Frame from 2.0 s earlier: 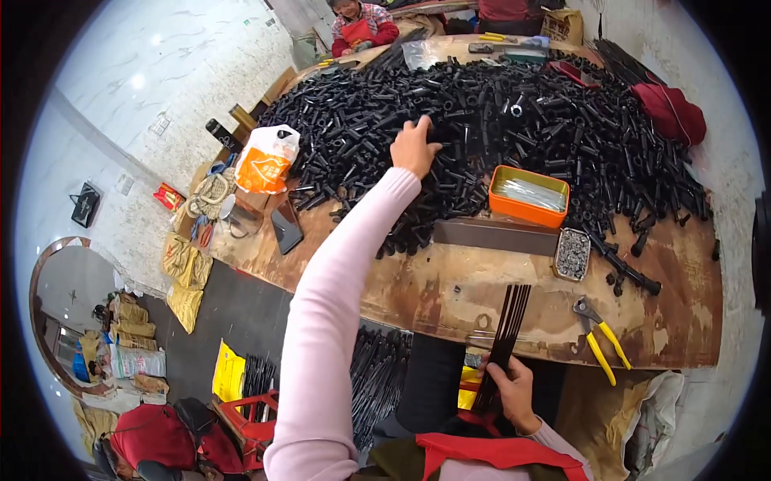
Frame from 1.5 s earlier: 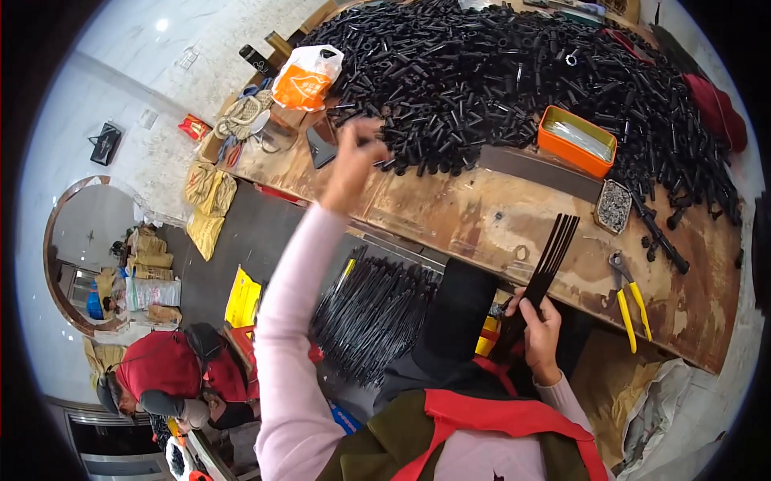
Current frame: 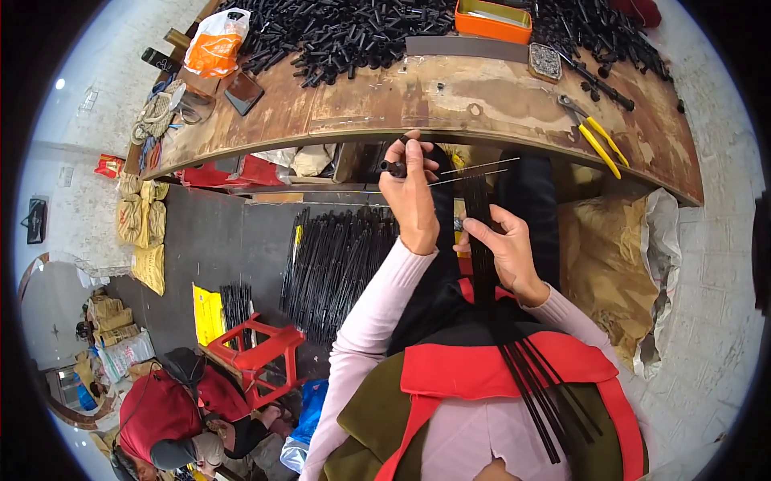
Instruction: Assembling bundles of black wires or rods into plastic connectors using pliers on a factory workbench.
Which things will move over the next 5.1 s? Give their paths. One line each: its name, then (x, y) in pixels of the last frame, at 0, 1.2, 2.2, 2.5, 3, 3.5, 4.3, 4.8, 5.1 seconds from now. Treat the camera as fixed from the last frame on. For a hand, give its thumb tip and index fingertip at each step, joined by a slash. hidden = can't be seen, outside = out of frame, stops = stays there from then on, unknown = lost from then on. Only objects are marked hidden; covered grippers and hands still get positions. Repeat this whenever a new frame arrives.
black plastic tubular connector: (394, 168) (411, 182) (411, 198) (408, 197) (420, 200) (423, 134) (435, 137) (441, 147) (441, 146)
left hand: (411, 142)/(418, 136) (434, 167)/(442, 164) (445, 188)/(443, 170) (440, 189)/(444, 170) (440, 182)/(463, 179) (451, 112)/(474, 108) (440, 143)/(435, 129) (445, 149)/(447, 144) (442, 149)/(444, 146)
right hand: (468, 222)/(465, 219) (465, 223)/(459, 220) (465, 219)/(460, 207) (466, 216)/(457, 209) (470, 216)/(458, 205) (468, 220)/(456, 198) (466, 217)/(454, 191) stops

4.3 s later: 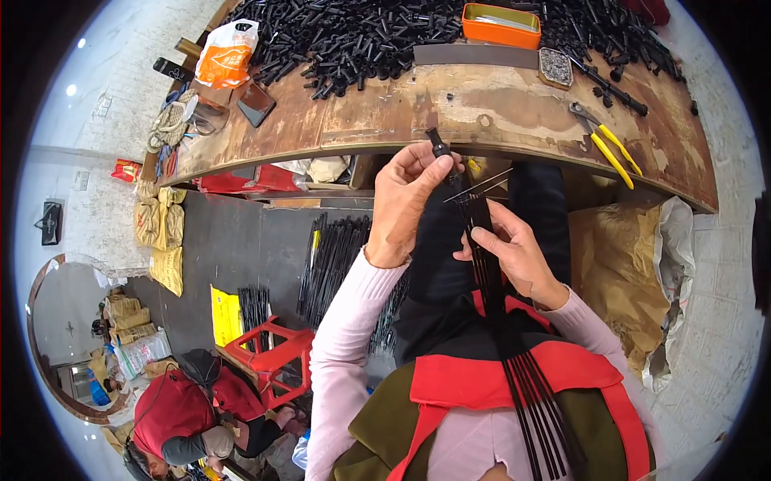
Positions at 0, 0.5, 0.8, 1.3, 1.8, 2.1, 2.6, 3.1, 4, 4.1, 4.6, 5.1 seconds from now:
bundle of thin black rods threaded with wire: (496, 313) (495, 313) (494, 315) (495, 315) (496, 316) (495, 315) (496, 317) (495, 316) (438, 219) (436, 213) (434, 189) (433, 189)
black plastic tubular connector: (442, 153) (448, 163) (449, 162) (453, 156) (456, 160) (447, 166) (450, 167) (448, 168) (414, 147) (411, 141) (412, 130) (411, 130)
left hand: (447, 159)/(442, 144) (451, 166)/(454, 160) (449, 166)/(452, 161) (452, 166)/(452, 153) (457, 173)/(460, 158) (454, 203)/(441, 179) (448, 203)/(439, 186) (452, 201)/(441, 154) (430, 190)/(425, 159) (428, 189)/(421, 156) (429, 172)/(423, 149) (430, 175)/(427, 146)
right hand: (474, 233)/(463, 206) (472, 232)/(464, 202) (473, 231)/(465, 201) (475, 228)/(465, 199) (479, 226)/(467, 200) (475, 228)/(463, 200) (475, 232)/(462, 204) (474, 230)/(460, 209) (451, 212)/(449, 198) (449, 207)/(446, 193) (449, 193)/(446, 180) (448, 190)/(441, 181)

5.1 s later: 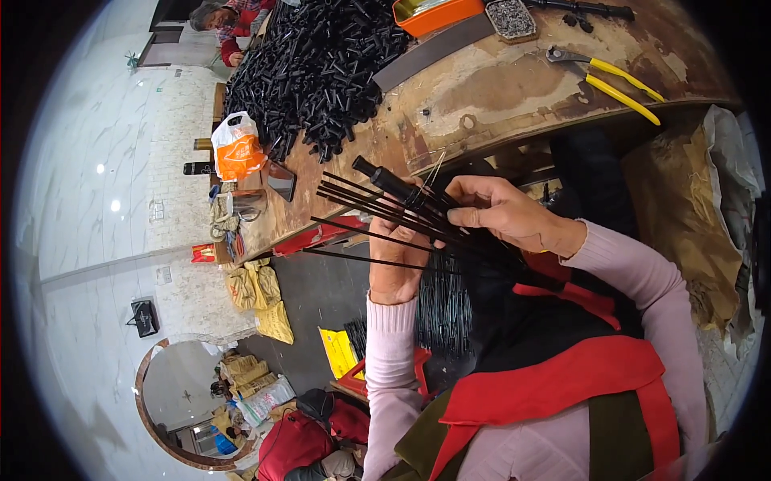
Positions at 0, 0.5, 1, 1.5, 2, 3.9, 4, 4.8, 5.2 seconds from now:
black plastic tubular connector: (387, 180) (388, 182) (388, 192) (389, 195) (397, 190) (410, 165) (411, 165) (397, 181) (403, 176)
left hand: (413, 222)/(413, 184) (418, 221)/(409, 184) (411, 210)/(403, 186) (420, 229)/(412, 191) (424, 226)/(417, 188) (447, 202)/(435, 192) (448, 203)/(436, 192) (435, 213)/(425, 204) (433, 211)/(425, 201)
right hand: (448, 219)/(441, 211) (449, 218)/(445, 212) (451, 220)/(446, 211) (453, 227)/(451, 219) (457, 223)/(459, 216) (462, 213)/(456, 199) (462, 215)/(456, 201) (451, 222)/(442, 209) (454, 217)/(445, 207)

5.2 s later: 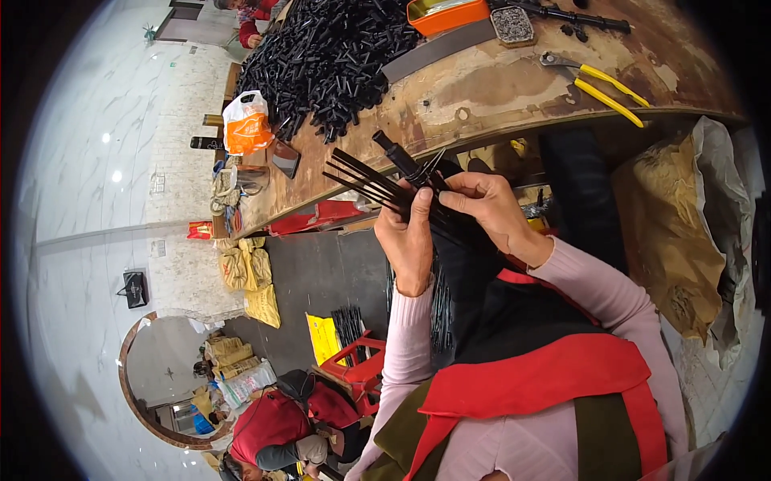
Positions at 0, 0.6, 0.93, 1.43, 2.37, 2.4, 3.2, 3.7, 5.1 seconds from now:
bundle of thin black rods threaded with wire: (414, 204) (414, 205) (413, 206) (414, 206) (413, 202) (413, 202) (416, 203) (408, 196) (428, 215)
black plastic tubular connector: (399, 156) (396, 161) (400, 159) (405, 155) (403, 163) (405, 165) (407, 170) (408, 180) (426, 185)
yellow-handled pliers: (592, 82) (592, 82) (592, 82) (592, 82) (592, 82) (592, 82) (592, 82) (592, 82) (531, 208)
left hand: (423, 189)/(417, 181) (435, 185)/(428, 176) (438, 187)/(428, 176) (440, 188)/(433, 174) (446, 185)/(443, 177) (447, 188)/(445, 178) (448, 192)/(447, 195) (452, 199)/(463, 206) (462, 221)/(479, 187)
right hand: (442, 196)/(435, 189) (443, 197)/(438, 192) (448, 199)/(445, 190) (450, 190)/(447, 179) (452, 202)/(453, 191) (453, 206)/(453, 193) (454, 201)/(434, 196) (556, 137)/(561, 115) (552, 220)/(513, 187)

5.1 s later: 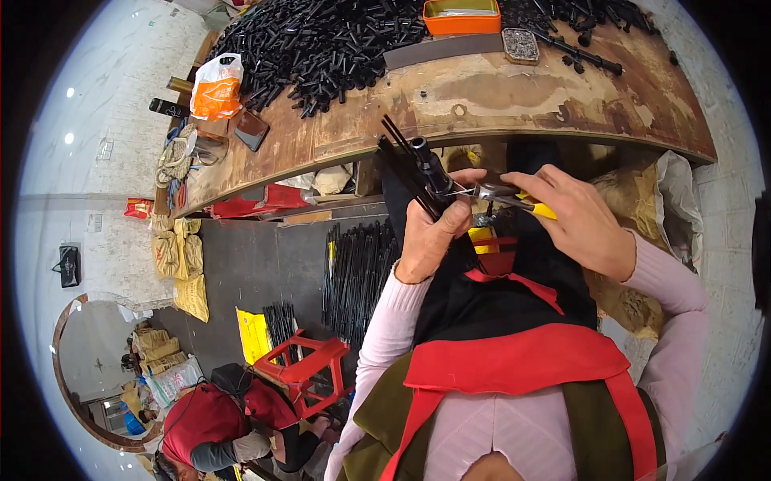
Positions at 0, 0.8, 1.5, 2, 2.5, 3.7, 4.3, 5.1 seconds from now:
bundle of thin black rods threaded with wire: (426, 195) (443, 202) (446, 205) (446, 197) (440, 201) (449, 199) (436, 193) (443, 195)
black plastic tubular connector: (430, 165) (451, 167) (454, 177) (455, 171) (445, 170) (454, 166) (438, 158) (447, 160)
yellow-handled pliers: (524, 202) (534, 202) (540, 236) (537, 232) (523, 217) (543, 219) (527, 203) (536, 180)
left hand: (467, 203)/(477, 176) (486, 207)/(493, 179) (483, 211)/(496, 185) (486, 218)/(499, 191) (470, 210)/(473, 199) (484, 208)/(481, 205) (469, 187)/(464, 187) (480, 193)/(472, 203)
right hand: (541, 215)/(513, 180) (551, 228)/(545, 192) (552, 277)/(542, 250) (556, 267)/(543, 246) (521, 230)/(526, 239) (534, 228)/(555, 239) (532, 217)/(506, 185) (551, 176)/(518, 132)

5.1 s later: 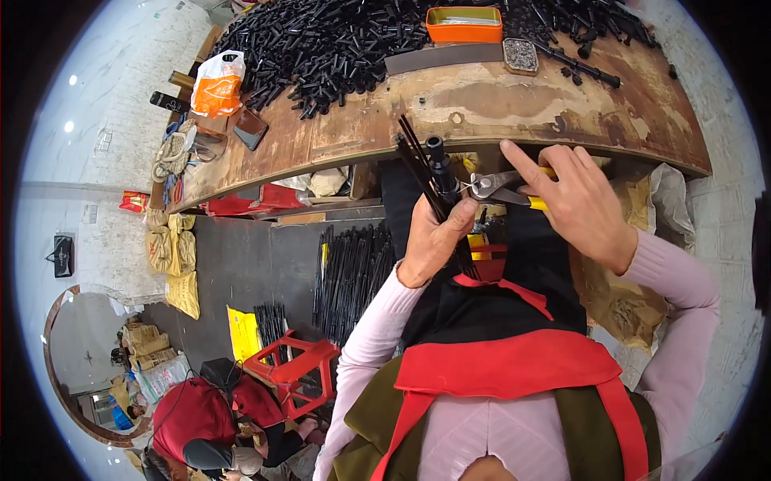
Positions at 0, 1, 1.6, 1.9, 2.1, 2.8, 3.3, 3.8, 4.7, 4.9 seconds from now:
bundle of thin black rods threaded with wire: (436, 201) (447, 202) (434, 211) (436, 207) (437, 211) (441, 205) (472, 205) (592, 215) (458, 183) (449, 189)
black plastic tubular connector: (441, 167) (465, 173) (444, 183) (446, 177) (451, 183) (447, 176) (500, 187) (616, 216) (470, 160) (462, 162)
yellow-handled pliers: (528, 189) (536, 214) (525, 232) (524, 212) (531, 236) (520, 226) (552, 224) (626, 207) (541, 210) (530, 222)
left hand: (473, 200)/(464, 210) (490, 213)/(490, 185) (480, 225)/(491, 193) (481, 221)/(491, 190) (483, 231)/(497, 190) (478, 214)/(473, 196) (498, 233)/(511, 201) (581, 252)/(595, 197) (497, 215)/(510, 179) (491, 209)/(498, 186)
right hand: (543, 185)/(512, 142) (546, 239)/(545, 198) (543, 257)/(533, 227) (544, 241)/(531, 198) (554, 271)/(541, 243) (516, 236)/(518, 241) (543, 234)/(548, 245) (590, 226)/(586, 207) (540, 221)/(557, 232) (525, 234)/(536, 253)

